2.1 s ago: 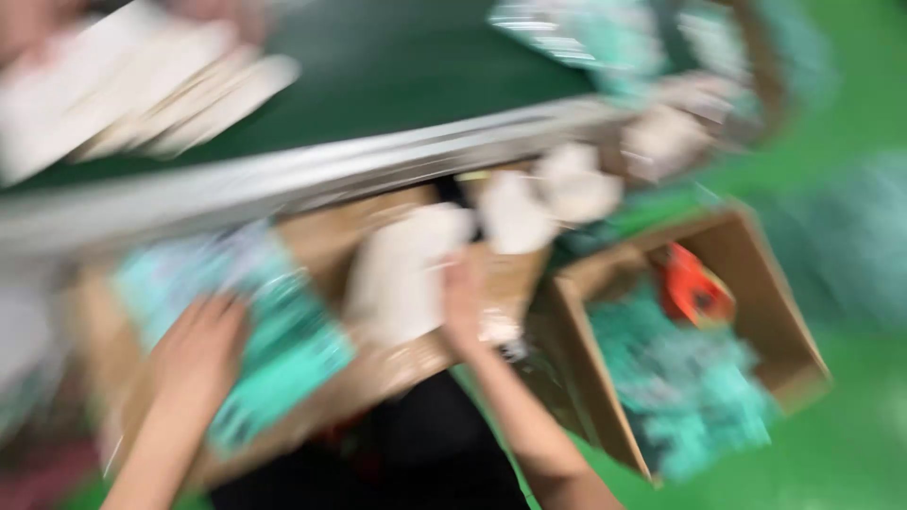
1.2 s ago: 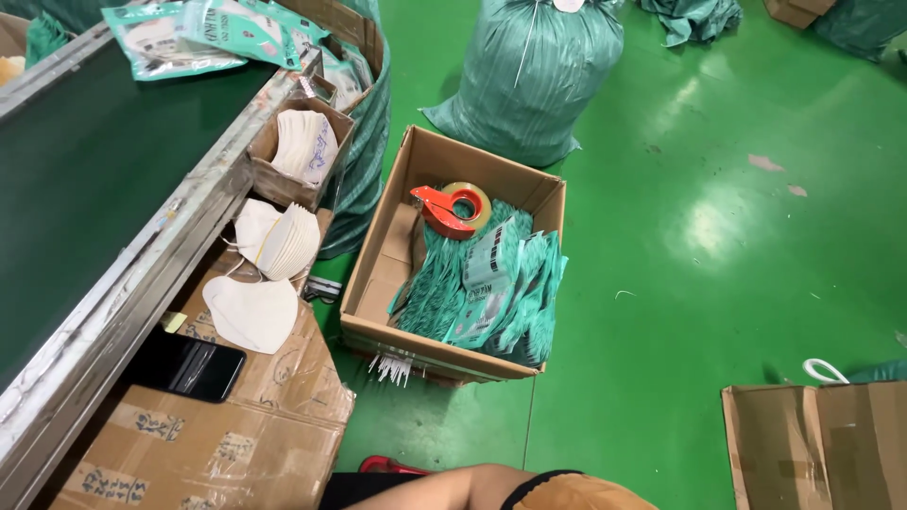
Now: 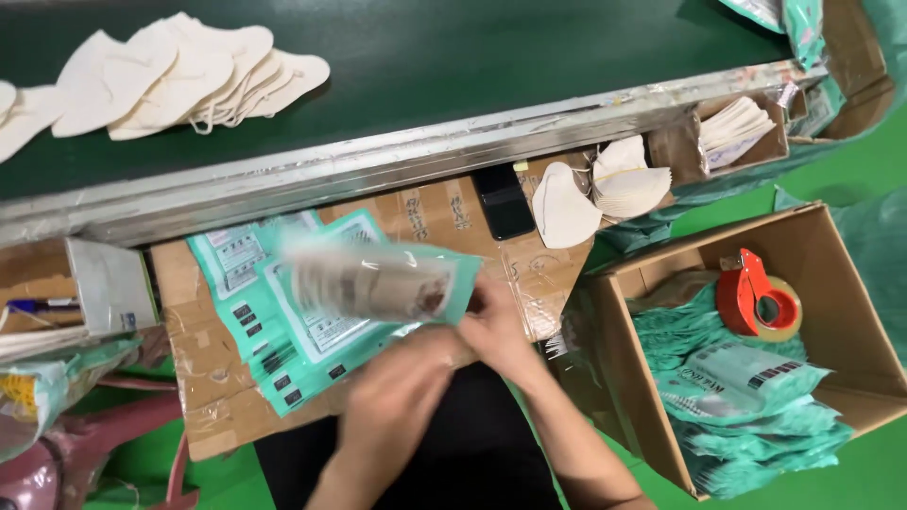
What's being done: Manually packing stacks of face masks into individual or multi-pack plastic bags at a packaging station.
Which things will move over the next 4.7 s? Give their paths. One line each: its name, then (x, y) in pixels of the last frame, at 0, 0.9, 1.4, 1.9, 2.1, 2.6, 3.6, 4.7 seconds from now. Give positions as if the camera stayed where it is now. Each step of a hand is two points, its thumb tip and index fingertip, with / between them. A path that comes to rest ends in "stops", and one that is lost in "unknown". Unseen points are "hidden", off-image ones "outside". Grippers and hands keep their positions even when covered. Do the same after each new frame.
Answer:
stack of white masks: (371, 285) (424, 340) hidden hidden hidden hidden hidden hidden
teal plastic mask bag: (383, 280) (420, 325) (559, 84) (739, 41) stops
stack of white masks: (191, 78) (191, 78) (191, 78) (510, 228) (571, 270) (524, 277) (467, 299) (435, 311)
teal plastic mask bag: (329, 305) (329, 305) (329, 305) (329, 305) (329, 305) (329, 305) (336, 273) (373, 275)
left hand: (445, 370)/(439, 343) (375, 321)/(375, 310) (291, 115)/(170, 6) (472, 226)/(503, 192) (519, 301)/(503, 207) (513, 313)/(476, 230) (368, 345)/(376, 319) (414, 308)/(386, 285)
right hand: (439, 305)/(436, 291) (461, 287)/(465, 290) (551, 140)/(577, 121) (517, 226)/(536, 172) (551, 273)/(554, 242) (501, 307)/(545, 236) (494, 280)/(495, 254) (448, 281)/(465, 257)

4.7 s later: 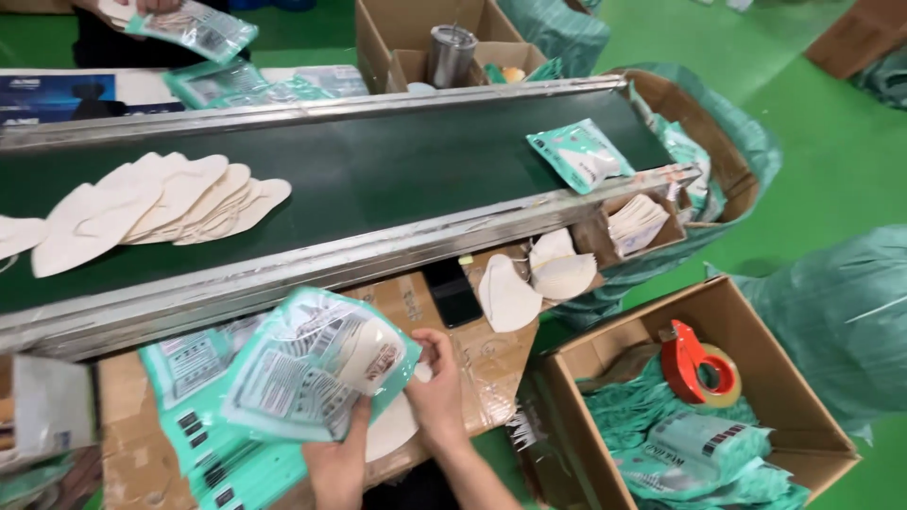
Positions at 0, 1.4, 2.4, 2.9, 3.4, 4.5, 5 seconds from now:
stack of white masks: (371, 382) (383, 459) hidden hidden hidden hidden hidden
teal plastic mask bag: (319, 366) (364, 446) (586, 151) stops
stack of white masks: (159, 205) (159, 205) (173, 191) (455, 360) (438, 384) (417, 373) (366, 366)
left hand: (362, 399)/(335, 381) (297, 454)/(298, 437) (238, 211)/(244, 183) (429, 410)/(380, 317) (431, 410)/(390, 334) (336, 423)/(326, 396) (223, 381)/(223, 381)
right hand: (392, 367)/(405, 343) (433, 401)/(433, 399) (406, 332)/(409, 293) (447, 384)/(461, 329) (428, 405)/(451, 329) (445, 378)/(448, 356) (392, 347)/(382, 330)

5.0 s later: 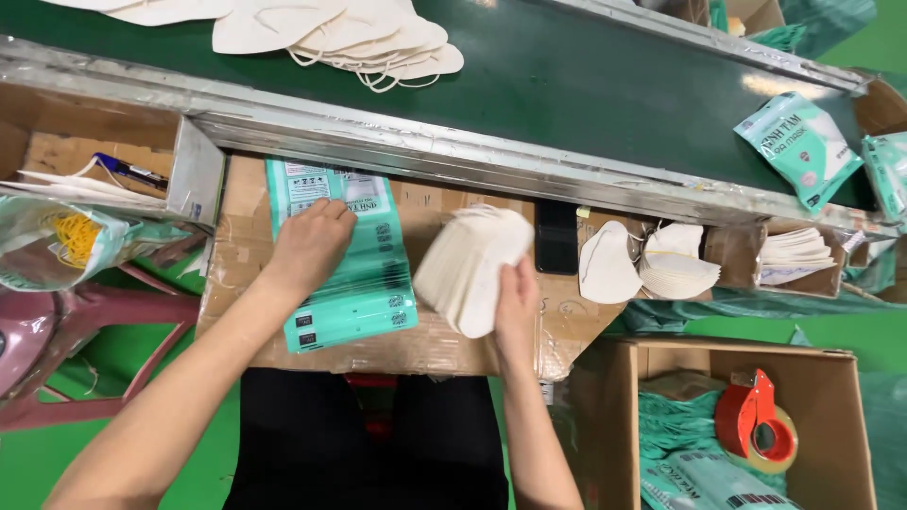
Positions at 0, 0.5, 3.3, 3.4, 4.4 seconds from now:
stack of white masks: (472, 269) (415, 314) (506, 407) (498, 408) hidden
teal plastic mask bag: (336, 220) (368, 249) (589, 405) (578, 405) (788, 201)
left hand: (346, 228)/(346, 227) (377, 276)/(380, 263) unknown
right hand: (505, 263)/(500, 243) (427, 292)/(434, 287) (498, 377)/(507, 377) (493, 379)/(501, 377) (499, 305)/(508, 278)

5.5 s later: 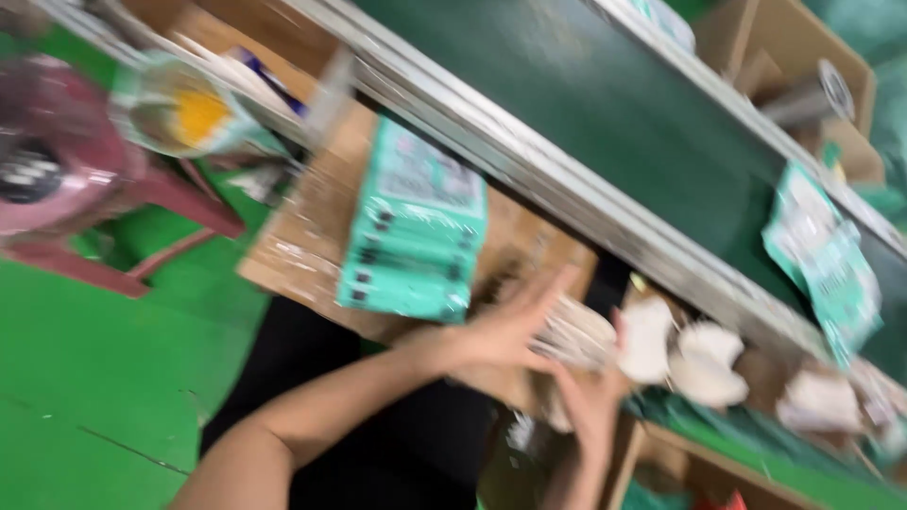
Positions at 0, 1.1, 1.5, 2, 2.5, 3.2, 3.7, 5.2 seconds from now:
stack of white masks: (567, 329) (560, 291) (456, 262) (469, 295) (511, 306) (540, 252) (594, 361) hidden
teal plastic mask bag: (422, 191) (402, 192) (395, 194) (417, 219) (485, 214) (500, 231) (515, 332) (723, 217)
left hand: (558, 368)/(572, 265) (416, 219)/(417, 212) (421, 226)/(433, 213) (437, 257)/(444, 246) (453, 281)/(439, 253) (505, 367)/(512, 349) (501, 359)/(510, 340) (586, 222)/(612, 161)
right hand: (558, 354)/(614, 315) (571, 296)/(566, 278) (484, 249)/(476, 239) (482, 274)/(480, 266) (518, 284)/(519, 282) (529, 305)/(522, 293) (576, 354)/(603, 332) (784, 200)/(822, 175)

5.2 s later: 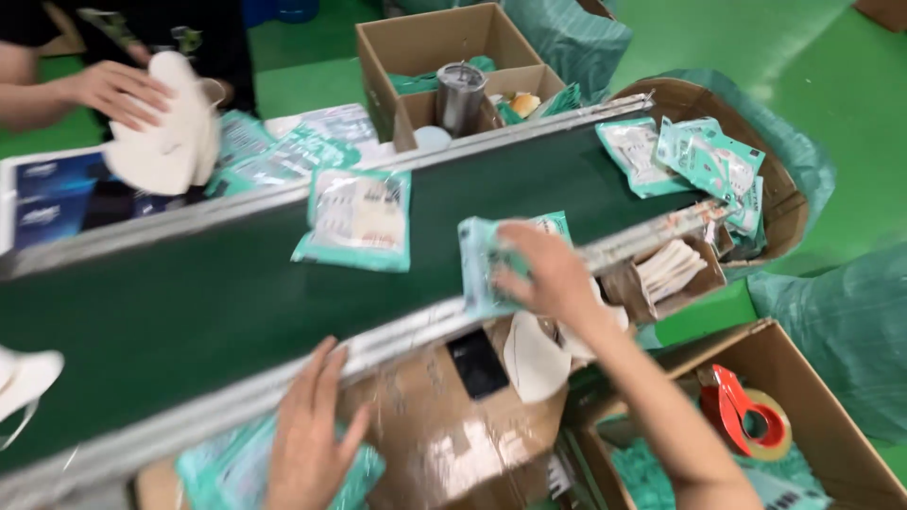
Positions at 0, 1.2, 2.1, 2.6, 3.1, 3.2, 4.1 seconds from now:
teal plastic mask bag: (510, 262) (547, 276) stops
golden bread roll: (523, 105) (529, 81) (537, 74) (449, 103) (450, 118) (446, 132) (446, 132)
left hand: (366, 410)/(338, 350) (385, 359)/(386, 336) (383, 317)/(386, 301) (389, 331)/(377, 290) (389, 334)/(374, 289) (389, 338)/(374, 294) (374, 340)/(368, 311)
right hand: (504, 261)/(508, 229) (543, 80)/(544, 77) (555, 70)/(557, 56) (449, 98)/(470, 85) (458, 109)/(473, 101) (457, 101)/(468, 93) (465, 117)/(476, 110)

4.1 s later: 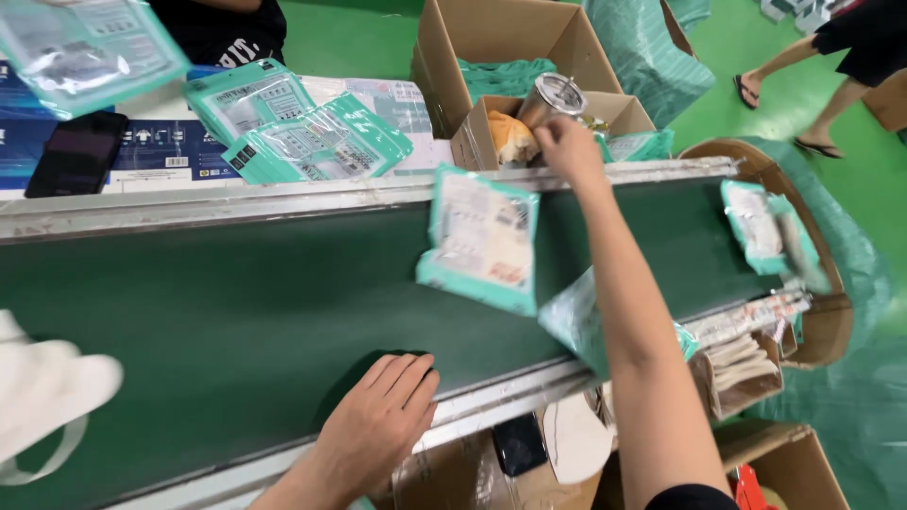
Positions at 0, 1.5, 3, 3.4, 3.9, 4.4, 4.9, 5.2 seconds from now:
stack of white masks: (50, 390) outside outside outside outside outside outside outside
left hand: (430, 410)/(426, 374) outside outside outside outside outside outside outside
right hand: (536, 137)/(547, 130) outside outside outside outside outside outside outside

